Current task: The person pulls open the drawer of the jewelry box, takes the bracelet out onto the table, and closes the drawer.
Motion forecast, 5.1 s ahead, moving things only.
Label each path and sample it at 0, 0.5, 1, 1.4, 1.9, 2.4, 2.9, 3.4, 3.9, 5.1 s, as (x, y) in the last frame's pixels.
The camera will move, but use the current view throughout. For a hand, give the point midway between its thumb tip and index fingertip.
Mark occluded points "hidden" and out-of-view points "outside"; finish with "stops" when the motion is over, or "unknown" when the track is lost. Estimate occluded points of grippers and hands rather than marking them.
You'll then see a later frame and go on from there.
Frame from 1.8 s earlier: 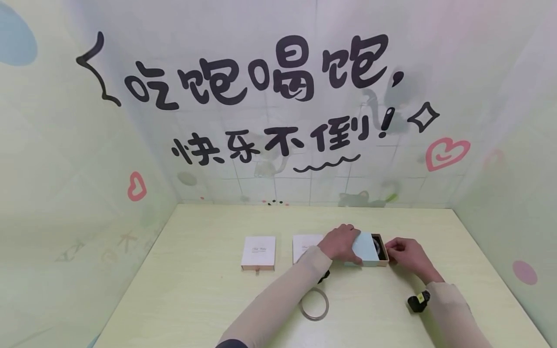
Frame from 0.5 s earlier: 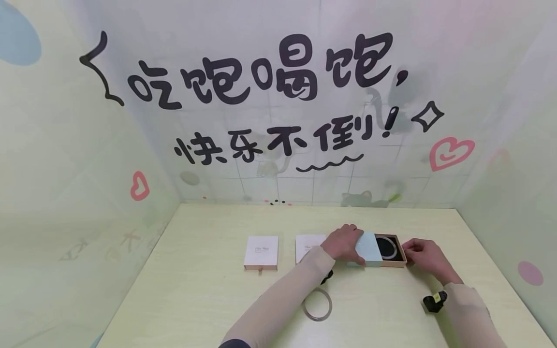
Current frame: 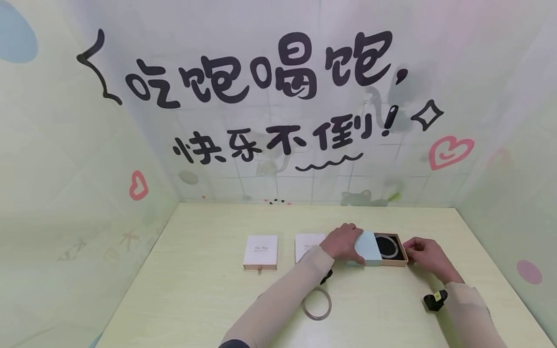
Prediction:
translucent bangle bracelet: (386, 246) (386, 246) (386, 246) (386, 246) (387, 247) (382, 244) (382, 243) (386, 244) (389, 248) (368, 301)
right hand: (397, 250) (398, 249) (392, 241) (383, 245) (371, 247) (371, 247) (371, 247) (374, 247) (373, 249) (351, 302)

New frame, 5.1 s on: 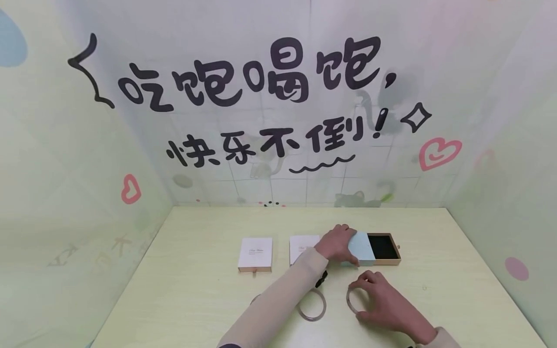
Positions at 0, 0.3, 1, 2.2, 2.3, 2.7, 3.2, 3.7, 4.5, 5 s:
right hand: (345, 302) (343, 303) (360, 272) (390, 242) (389, 243) (390, 247) (381, 247) (371, 248) (363, 247) (362, 231)

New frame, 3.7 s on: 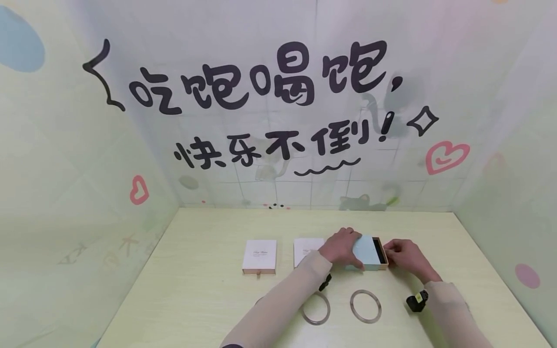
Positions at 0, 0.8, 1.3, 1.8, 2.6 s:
left hand: (354, 251) (356, 251) (350, 246) (342, 250) (341, 246)
right hand: (377, 252) (368, 251) (368, 235) (362, 239) (370, 248)

